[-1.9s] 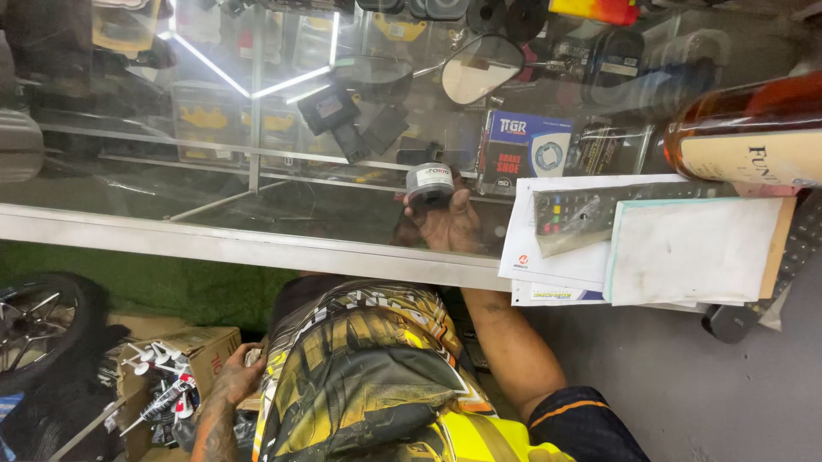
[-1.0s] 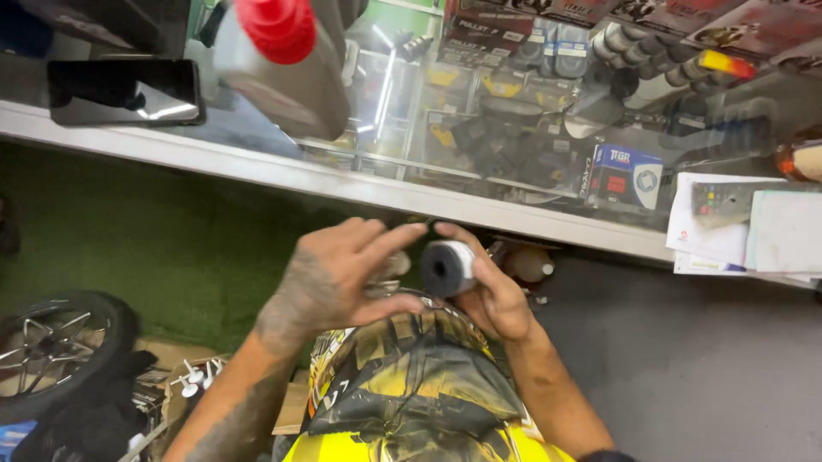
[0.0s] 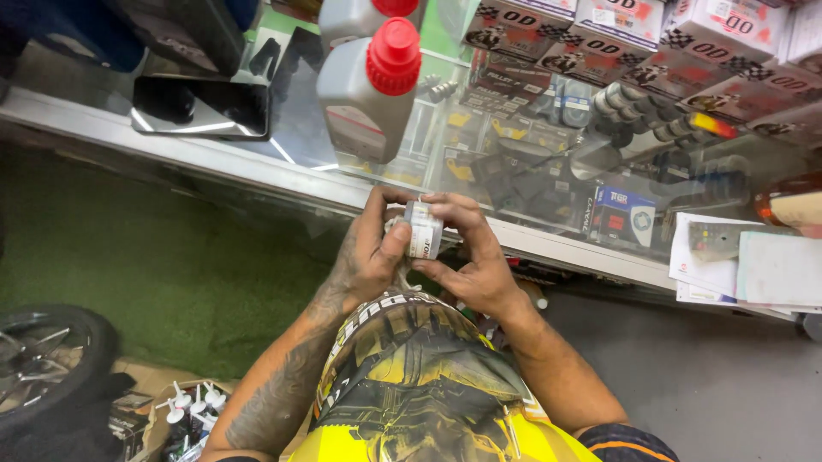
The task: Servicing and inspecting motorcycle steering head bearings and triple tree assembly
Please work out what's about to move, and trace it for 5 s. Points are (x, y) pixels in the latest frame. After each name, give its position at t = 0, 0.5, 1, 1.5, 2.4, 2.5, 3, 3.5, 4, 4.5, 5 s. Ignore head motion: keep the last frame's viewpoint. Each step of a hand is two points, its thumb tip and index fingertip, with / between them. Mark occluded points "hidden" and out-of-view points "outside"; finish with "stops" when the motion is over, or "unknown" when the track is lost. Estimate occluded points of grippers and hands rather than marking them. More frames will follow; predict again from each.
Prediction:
clear plastic bearing container: (423, 231) (487, 205) (484, 194) (492, 185) (495, 207) (497, 203) hidden hidden hidden hidden hidden
black round container lid: (407, 231) (465, 193) (460, 181) (473, 183) (474, 194) (474, 194) (477, 197) (479, 192) (475, 199) (473, 193) (476, 191)
left hand: (407, 226)/(419, 198) (476, 211)/(448, 182) (474, 194)/(439, 170) (482, 201)/(453, 175) (471, 218)/(460, 170) (476, 217)/(457, 173) (480, 206)/(465, 175) (484, 204)/(460, 184) (483, 210)/(463, 161) (481, 201)/(450, 183) (485, 203)/(452, 183)
right hand: (413, 266)/(432, 208) (457, 216)/(474, 181) (468, 199)/(469, 151) (472, 204)/(477, 143) (466, 231)/(477, 140) (458, 225)/(474, 143) (466, 223)/(473, 152) (474, 218)/(486, 152) (453, 238)/(482, 156) (456, 226)/(483, 158) (470, 213)/(482, 159)

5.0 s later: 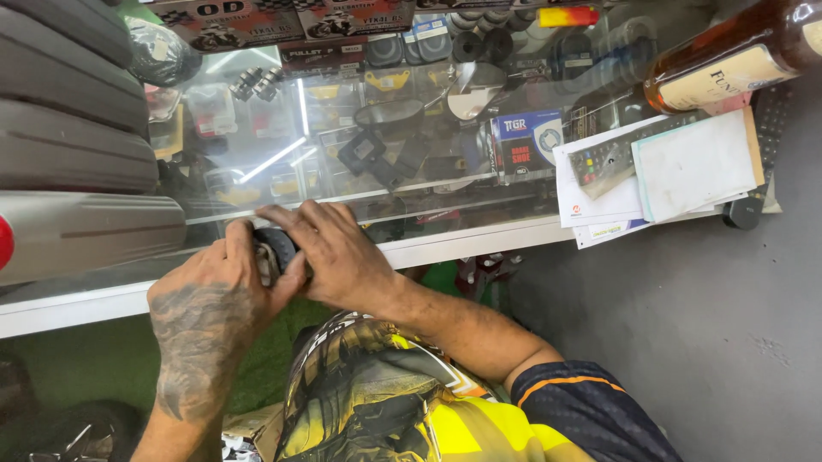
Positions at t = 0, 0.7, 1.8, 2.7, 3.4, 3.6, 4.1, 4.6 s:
black round container lid: (276, 249) (210, 284) (205, 270) stops
dirty gray rag: hidden (195, 325) (132, 295) (134, 290) (40, 279) stops
thin shiny bearing race: hidden (271, 252) (274, 248) (275, 227) (255, 292) (288, 249) (232, 215) (223, 219)
large ball bearing cage: hidden hidden (205, 294) (205, 294) (205, 294) (205, 294) (205, 294) (230, 271)
thick shiny bearing race: hidden hidden hidden (252, 266) (252, 266) (252, 266) (252, 266) (265, 253)
worn dark bearing race: hidden hidden hidden hidden (102, 304) (124, 293) (100, 302) (113, 298)
left hand: (303, 251)/(241, 256) (235, 304)/(177, 302) (116, 305)/(104, 286) (136, 311)/(102, 300) (96, 315)/(75, 307) (167, 311)/(129, 297) (120, 314)/(104, 310) (126, 298)/(115, 299)
right hand: (293, 266)/(263, 212) (273, 287)/(273, 264) (291, 282)/(292, 256) (286, 212)/(260, 192) (257, 283)/(239, 260) (292, 239)/(272, 218) (216, 208)/(214, 181) (291, 271)/(282, 255)

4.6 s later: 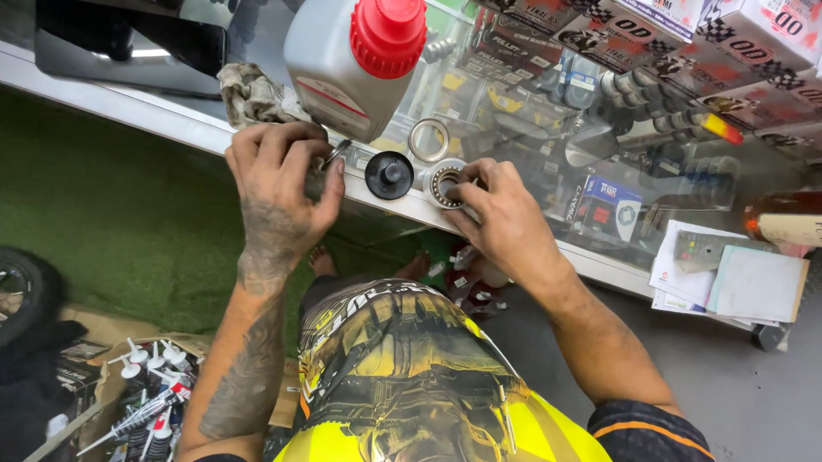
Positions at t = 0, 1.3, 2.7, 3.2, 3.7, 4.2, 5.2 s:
large ball bearing cage: (448, 185) (465, 172) (456, 161) (458, 162) (511, 202) (508, 283) (519, 353)
thick shiny bearing race: (448, 186) (467, 177) (456, 162) (455, 166) (491, 195) (479, 274) (484, 339)
worn dark bearing race: (335, 155) (336, 152) (338, 157) (345, 164) (375, 176) (475, 279) (482, 343)
left hand: (344, 161)/(327, 157) (343, 157)/(327, 155) (323, 151)/(329, 139) (336, 153)/(338, 140) (365, 179)/(357, 171) (482, 301)/(461, 291) (465, 365)/(487, 367)
right hand: (449, 213)/(453, 196) (484, 177)/(476, 185) (453, 185)/(461, 174) (470, 174)/(467, 165) (495, 209)/(483, 201) (462, 300)/(468, 281) (457, 373)/(471, 344)

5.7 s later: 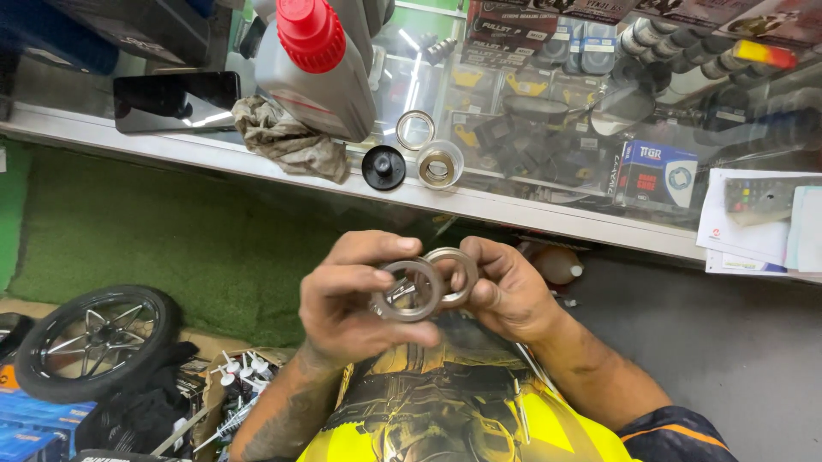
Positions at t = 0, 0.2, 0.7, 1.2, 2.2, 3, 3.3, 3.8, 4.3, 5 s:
large ball bearing cage: (451, 275) (455, 278) (450, 292) (477, 261) (441, 296) (414, 275) (395, 260) (375, 260) (375, 255) (369, 270)
thick shiny bearing race: (448, 277) (451, 280) (443, 295) (412, 271) (436, 297) (410, 275) (391, 261) (371, 261) (372, 255) (366, 270)
worn dark bearing race: (408, 290) (445, 284) (436, 295) (399, 272) (424, 294) (396, 263) (374, 248) (347, 249) (351, 244) (342, 267)
small shiny bearing race: (437, 169) (437, 169) (437, 169) (437, 169) (437, 169) (437, 169) (433, 171) (452, 159) (450, 175) hidden
left hand: (440, 340)/(387, 284) (471, 327)/(432, 281) (450, 307)/(449, 261) (423, 319)/(417, 237) (442, 329)/(412, 235) (416, 293)/(383, 213) (398, 277)/(359, 201) (371, 276)/(326, 207) (375, 272)/(327, 197) (369, 292)/(316, 223)
right hand: (478, 288)/(466, 287) (473, 296)/(461, 287) (452, 324)/(461, 301) (480, 284)/(469, 222) (431, 299)/(428, 275) (407, 275)/(402, 232) (441, 167)/(444, 152) (460, 162)/(467, 158) (469, 180)/(465, 184) (386, 171)/(398, 144)

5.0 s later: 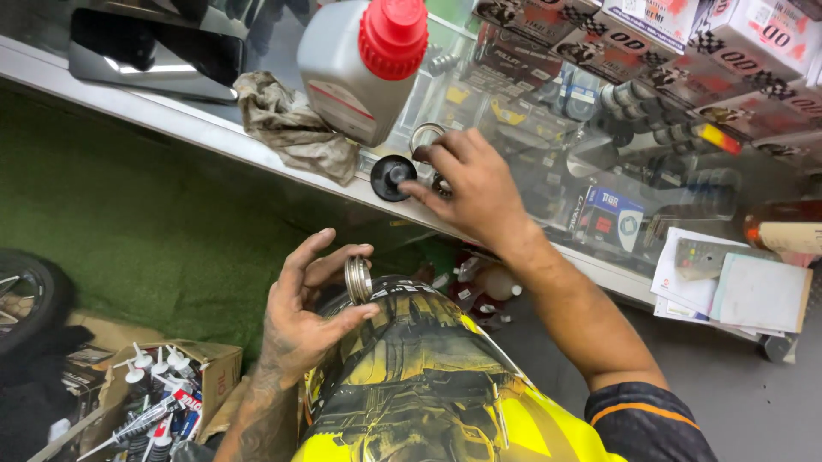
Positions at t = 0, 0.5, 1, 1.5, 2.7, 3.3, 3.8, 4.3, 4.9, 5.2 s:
clear plastic bearing container: (439, 184) (439, 184) (439, 184) (439, 184) (456, 189) (474, 196) (475, 209) (416, 206) (317, 212) (341, 244)
black round container lid: (392, 177) (392, 177) (392, 177) (392, 177) (398, 181) (484, 217) (470, 219) (404, 215) (317, 232) (340, 253)
thin shiny bearing race: (428, 139) (428, 139) (428, 139) (428, 142) (454, 189) hidden hidden hidden hidden hidden
large ball bearing cage: (361, 280) (405, 242) (447, 182) (445, 184) hidden hidden hidden hidden hidden hidden
thick shiny bearing race: (357, 280) (401, 242) (446, 182) (445, 186) hidden hidden hidden hidden hidden hidden
worn dark bearing race: (352, 280) (391, 248) (362, 235) (338, 226) hidden hidden hidden hidden hidden hidden
left hand: (376, 310)/(330, 229) (419, 278)/(400, 213) (463, 214)/(477, 153) (370, 213)/(362, 199) (415, 213)/(394, 160) (496, 223)/(497, 193) (465, 220)/(456, 222) (399, 246)/(411, 167) (302, 246)/(309, 199) (320, 251)/(316, 200)
right hand: (402, 182)/(420, 157) (486, 181)/(485, 151) (516, 209)/(518, 184) (429, 150)/(424, 121) (438, 221)/(456, 163) (455, 238)/(459, 171) (493, 249)/(466, 179) (437, 225)/(413, 178) (320, 249)/(328, 197) (346, 250)/(346, 222)

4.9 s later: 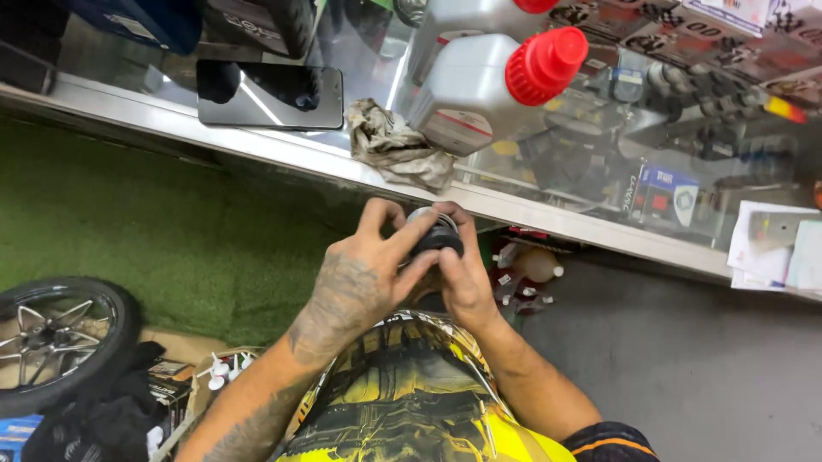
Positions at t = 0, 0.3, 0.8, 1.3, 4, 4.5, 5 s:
clear plastic bearing container: (429, 225) (443, 251) (400, 292) (149, 240) hidden outside outside
black round container lid: (437, 244) (444, 261) (409, 291) (148, 235) hidden outside outside
dirty gray rag: (397, 150) (397, 150) (383, 212) outside hidden hidden hidden
left hand: (435, 259)/(438, 216) (446, 261)/(436, 215) (382, 232)/(363, 224) outside unknown
right hand: (448, 260)/(437, 210) (455, 256)/(445, 229) (411, 286)/(400, 268) (128, 212)/(138, 226) unknown

